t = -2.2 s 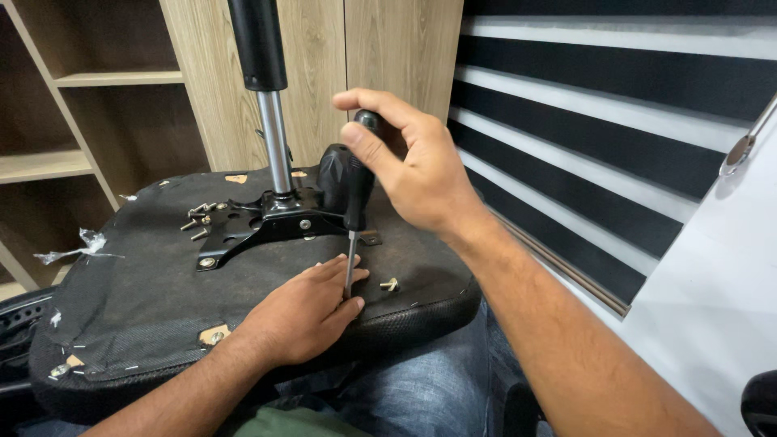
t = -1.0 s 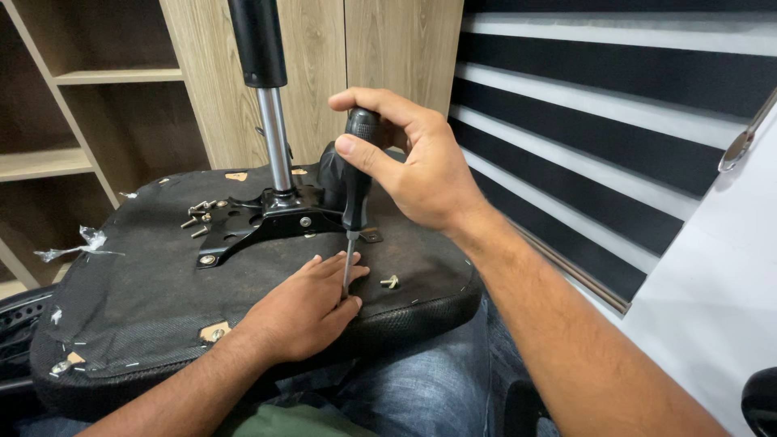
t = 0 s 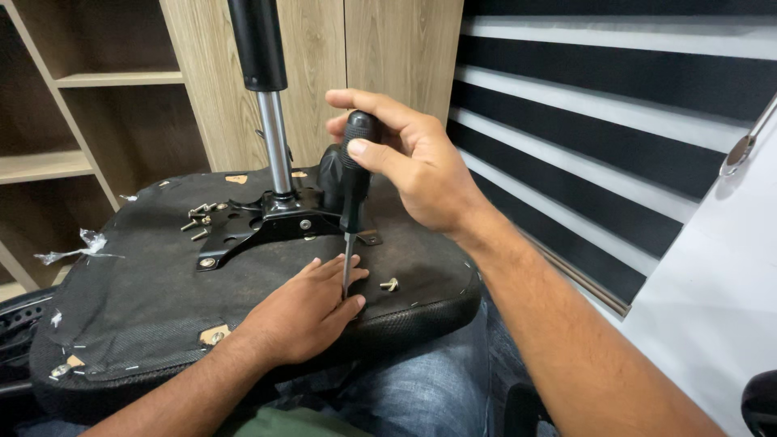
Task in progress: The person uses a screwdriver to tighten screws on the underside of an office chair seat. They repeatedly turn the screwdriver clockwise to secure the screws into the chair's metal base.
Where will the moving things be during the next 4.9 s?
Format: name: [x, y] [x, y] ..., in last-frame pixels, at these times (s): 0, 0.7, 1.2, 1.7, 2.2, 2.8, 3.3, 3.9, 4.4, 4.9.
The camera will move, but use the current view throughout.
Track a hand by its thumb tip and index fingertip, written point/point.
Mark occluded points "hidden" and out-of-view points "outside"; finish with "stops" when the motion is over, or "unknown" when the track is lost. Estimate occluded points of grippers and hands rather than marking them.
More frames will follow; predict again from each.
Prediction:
right hand: [353, 151]/[331, 103] [346, 155]/[343, 120] [344, 160]/[340, 114] [341, 148]/[332, 108] [356, 146]/[333, 104] [357, 150]/[335, 97] [341, 146]/[324, 103] [345, 151]/[335, 115] [347, 147]/[331, 105] [357, 141]/[336, 102]

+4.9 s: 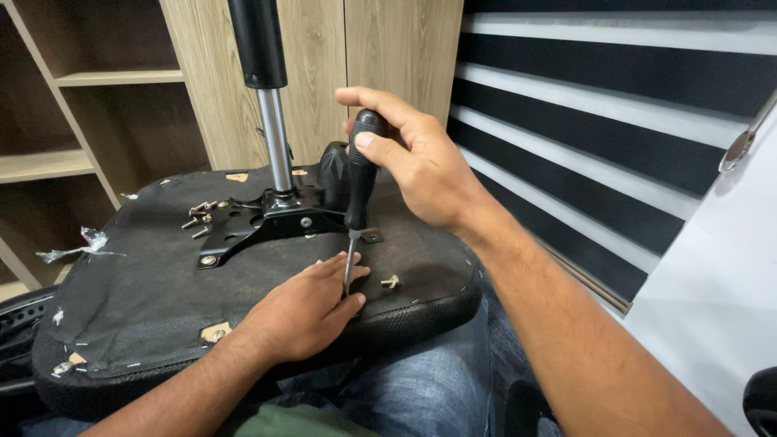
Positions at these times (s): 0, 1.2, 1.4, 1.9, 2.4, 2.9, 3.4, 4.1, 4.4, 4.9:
right hand: [357, 138]/[337, 100] [346, 155]/[333, 107] [346, 155]/[324, 95] [335, 157]/[319, 113] [343, 157]/[338, 123] [338, 166]/[337, 121] [341, 167]/[337, 115] [345, 155]/[329, 96] [350, 154]/[328, 95] [359, 140]/[325, 99]

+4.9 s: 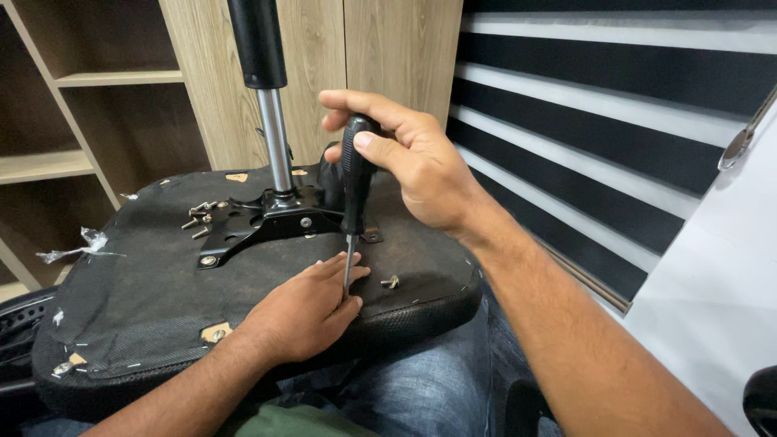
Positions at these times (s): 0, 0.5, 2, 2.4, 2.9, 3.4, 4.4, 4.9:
right hand: [359, 141]/[325, 100] [340, 146]/[323, 90] [342, 157]/[339, 112] [333, 164]/[330, 116] [335, 159]/[335, 118] [341, 166]/[338, 122] [346, 159]/[342, 115] [342, 159]/[332, 107]

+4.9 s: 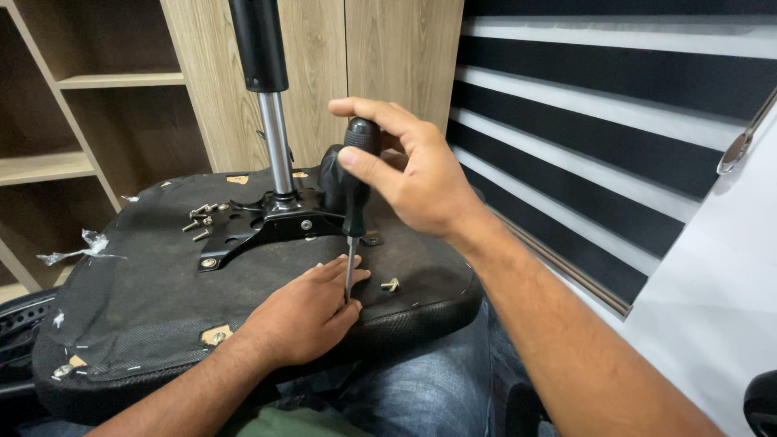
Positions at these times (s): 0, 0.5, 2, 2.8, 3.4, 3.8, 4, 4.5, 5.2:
right hand: [342, 162]/[331, 110] [352, 150]/[331, 103] [345, 167]/[336, 109] [335, 159]/[326, 118] [355, 147]/[332, 109] [348, 152]/[333, 112] [351, 158]/[333, 109] [349, 165]/[338, 115] [335, 173]/[331, 120]

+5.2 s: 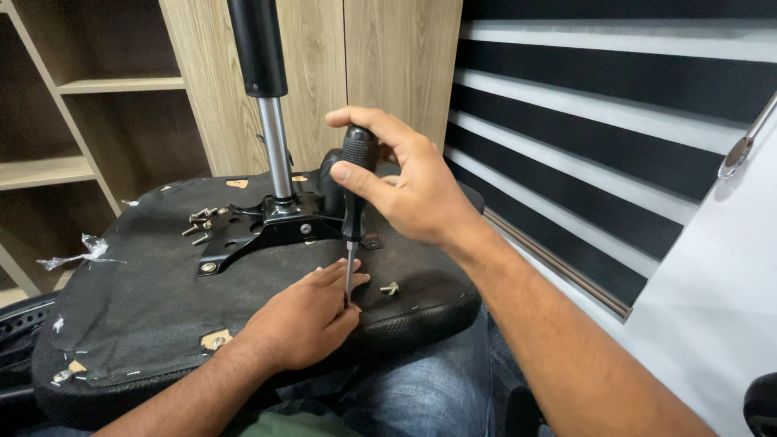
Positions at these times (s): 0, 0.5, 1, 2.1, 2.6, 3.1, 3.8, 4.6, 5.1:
right hand: [334, 176]/[330, 124] [335, 171]/[327, 122] [340, 174]/[332, 121] [357, 170]/[339, 119] [362, 170]/[340, 116] [362, 168]/[346, 125] [348, 173]/[334, 115] [345, 166]/[337, 128] [342, 174]/[332, 126]

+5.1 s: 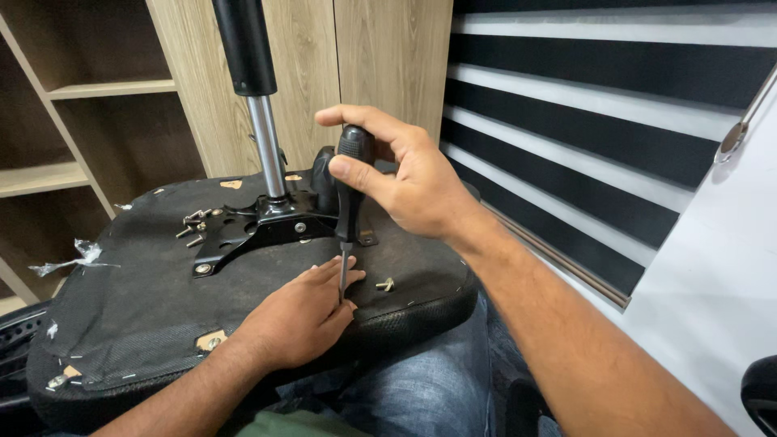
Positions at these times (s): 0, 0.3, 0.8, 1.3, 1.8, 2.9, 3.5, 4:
left hand: [349, 307]/[352, 270] [348, 308]/[353, 271] [348, 307]/[353, 272] [348, 306]/[353, 272] [348, 307]/[353, 272] [348, 308]/[357, 270] [345, 306]/[360, 278] [349, 307]/[363, 281]
right hand: [333, 172]/[321, 123] [337, 176]/[317, 121] [333, 180]/[308, 115] [337, 180]/[306, 123] [335, 183]/[310, 137] [331, 192]/[308, 111] [327, 177]/[336, 118] [329, 195]/[317, 121]

